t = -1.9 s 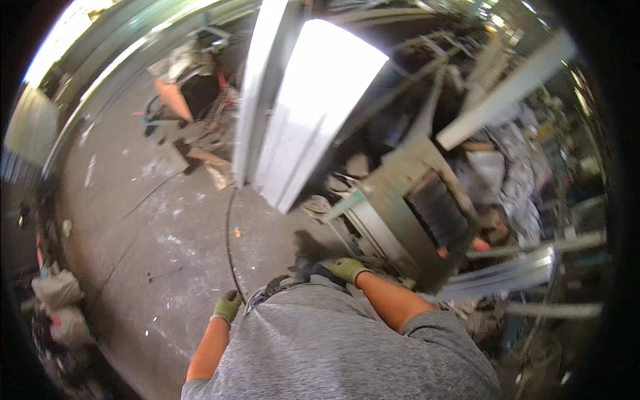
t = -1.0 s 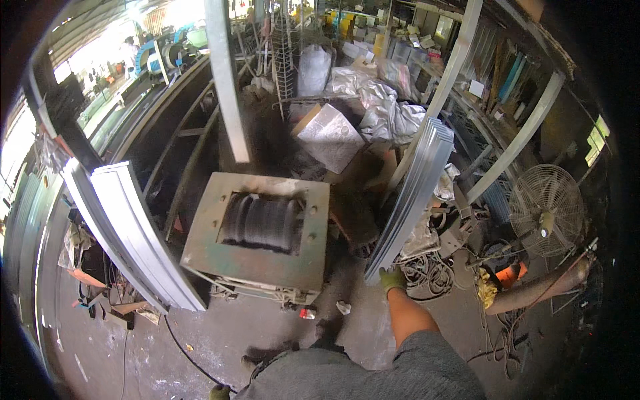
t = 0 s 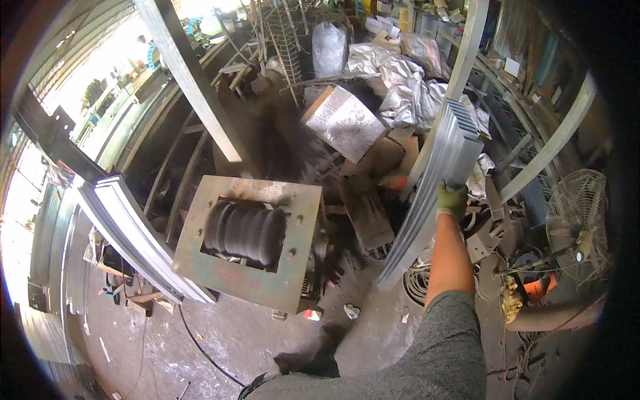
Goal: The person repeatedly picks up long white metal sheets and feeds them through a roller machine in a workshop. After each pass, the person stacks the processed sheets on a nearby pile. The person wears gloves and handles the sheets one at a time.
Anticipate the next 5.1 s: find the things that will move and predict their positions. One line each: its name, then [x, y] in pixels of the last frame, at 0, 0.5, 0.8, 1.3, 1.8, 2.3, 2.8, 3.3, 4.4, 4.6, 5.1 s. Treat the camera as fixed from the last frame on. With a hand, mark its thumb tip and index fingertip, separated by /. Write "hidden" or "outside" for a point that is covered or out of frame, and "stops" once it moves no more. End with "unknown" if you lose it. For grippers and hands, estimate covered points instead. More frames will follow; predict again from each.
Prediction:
long silver-white metal strip: [430, 212] [411, 261] [280, 356] [193, 360] [229, 332] [228, 300] [227, 322] [235, 346] [239, 211] [247, 192] [251, 188]
left hand: [234, 387]/[229, 388] [243, 388]/[238, 383] [244, 377]/[229, 360] [211, 389]/[205, 380] outside [221, 391]/[219, 382] outside/[224, 399] outside [236, 304]/[234, 306] [246, 272]/[244, 273] [249, 268]/[249, 267]
right hand: [442, 180]/[461, 182] [422, 246]/[439, 225] [368, 269]/[380, 244] [231, 295]/[250, 266] [242, 285]/[245, 286] [238, 251]/[256, 260] [232, 282]/[252, 282] [226, 339]/[243, 334] [292, 322]/[290, 331] [343, 332]/[341, 341] [358, 327]/[356, 334]

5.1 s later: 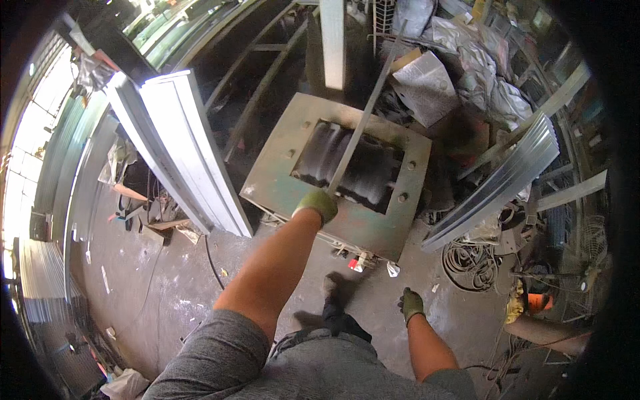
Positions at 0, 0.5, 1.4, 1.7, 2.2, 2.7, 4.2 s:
long silver-white metal strip: [364, 119] [334, 201] [312, 282] [313, 263] [323, 235] [333, 237] [303, 305]
left hand: [329, 205]/[325, 204] [285, 314]/[281, 311] [257, 386]/[252, 378] [272, 371]/[266, 360] [278, 326]/[276, 336] [285, 328]/[281, 337] [257, 382]/[257, 383]
right hand: [406, 286]/[401, 293] [392, 248]/[392, 244] [306, 271]/[317, 265] [318, 215]/[334, 196] [332, 170]/[335, 156] [338, 176]/[338, 168] [287, 292]/[289, 277]

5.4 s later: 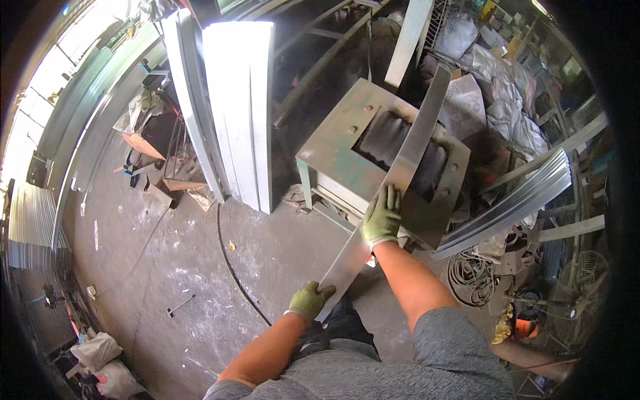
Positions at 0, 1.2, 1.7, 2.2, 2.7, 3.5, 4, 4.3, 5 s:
long silver-white metal strip: [392, 190] [418, 132] [415, 131] [419, 139] [420, 132] [418, 129] [408, 160] [392, 189] [344, 264]
left hand: [334, 288]/[319, 291] [370, 207]/[363, 209] [371, 217]/[356, 222] [390, 210]/[377, 208] [383, 210]/[377, 206] [379, 221]/[364, 214] [369, 239]/[353, 246] [341, 276]/[326, 280] [280, 349]/[271, 347]
right hand: [371, 201]/[385, 185] [387, 185]/[391, 173] [388, 174]/[391, 171] [395, 174]/[399, 163] [395, 170]/[400, 158] [395, 156]/[399, 143] [389, 180]/[395, 164] [366, 217]/[374, 200] [320, 259]/[329, 242]

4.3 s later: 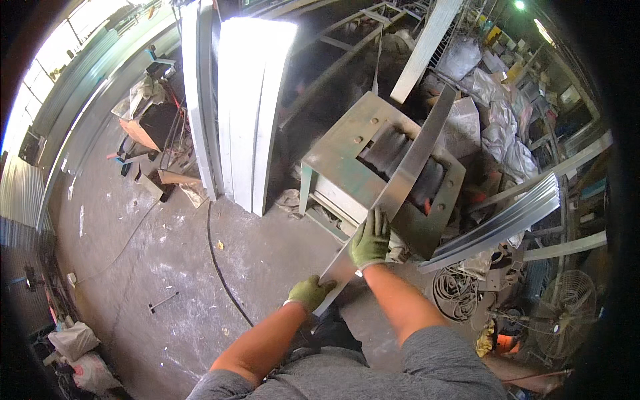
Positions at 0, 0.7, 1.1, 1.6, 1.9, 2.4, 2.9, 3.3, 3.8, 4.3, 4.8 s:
long silver-white metal strip: [390, 200] [338, 271] [327, 283] [358, 236] [361, 219] [342, 257] [320, 288] [355, 229] [410, 141] [418, 125] [383, 182]
left hand: [334, 282]/[318, 285] [267, 353]/[257, 351] [244, 376]/[238, 375] [276, 322]/[279, 329] [283, 332]/[282, 312] [257, 366]/[258, 354] [236, 383]/[234, 371] [275, 331]/[270, 325] [360, 217]/[350, 216] [375, 187]/[364, 187] [305, 291]/[297, 288]
right hand: [363, 225]/[372, 210] [315, 263]/[324, 248] [285, 312]/[291, 294] [343, 218]/[356, 226] [339, 206]/[352, 216] [301, 271]/[317, 278] [271, 321]/[285, 321] [327, 231]/[331, 223] [382, 288]/[387, 278] [408, 298]/[408, 298] [415, 245]/[422, 238]

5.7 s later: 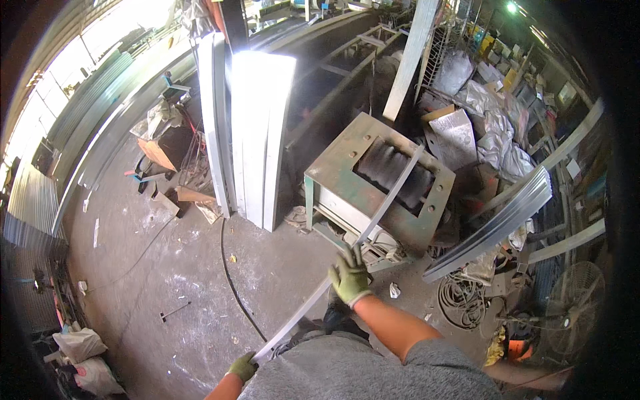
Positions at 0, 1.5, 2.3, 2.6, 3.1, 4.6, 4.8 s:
long silver-white metal strip: [340, 268] [346, 264] [325, 302] [333, 283] [381, 206] [380, 206] [404, 162]
left hand: [257, 363]/[256, 353] [271, 335]/[272, 342] [243, 372]/[242, 379] [245, 362]/[246, 370] [321, 294]/[309, 298] [324, 281]/[313, 285] [361, 233]/[353, 235]
right hand: [332, 269]/[338, 255] [347, 232]/[351, 226] [303, 296]/[310, 284] [309, 283]/[319, 269] [368, 208]/[378, 196] [362, 221]/[370, 209] [370, 221]/[375, 209]

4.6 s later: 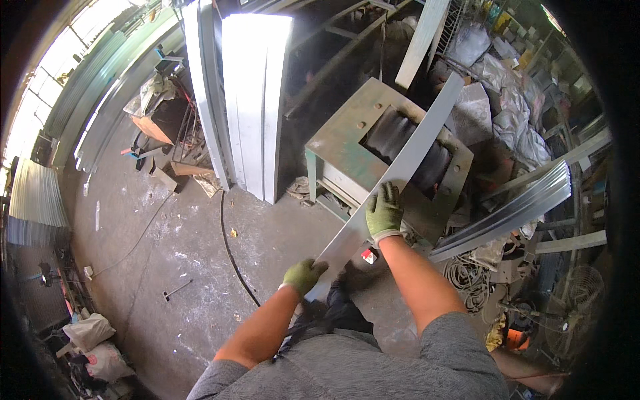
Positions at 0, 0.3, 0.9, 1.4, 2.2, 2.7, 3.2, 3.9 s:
long silver-white metal strip: [391, 184] [419, 136] [434, 120] [434, 121] [425, 141] [416, 165] [368, 231] [318, 257]
left hand: [326, 264]/[315, 267] [369, 213]/[360, 214] [385, 184]/[380, 184] [387, 185]/[380, 186] [387, 202]/[376, 205] [377, 227]/[364, 232] [307, 302]/[301, 301] [231, 355]/[225, 353]
right hand: [370, 200]/[379, 186] [379, 200]/[385, 187] [398, 175]/[405, 161] [398, 177]/[406, 161] [398, 154]/[400, 149] [389, 179]/[391, 173] [321, 260]/[323, 253] [341, 259]/[354, 249]

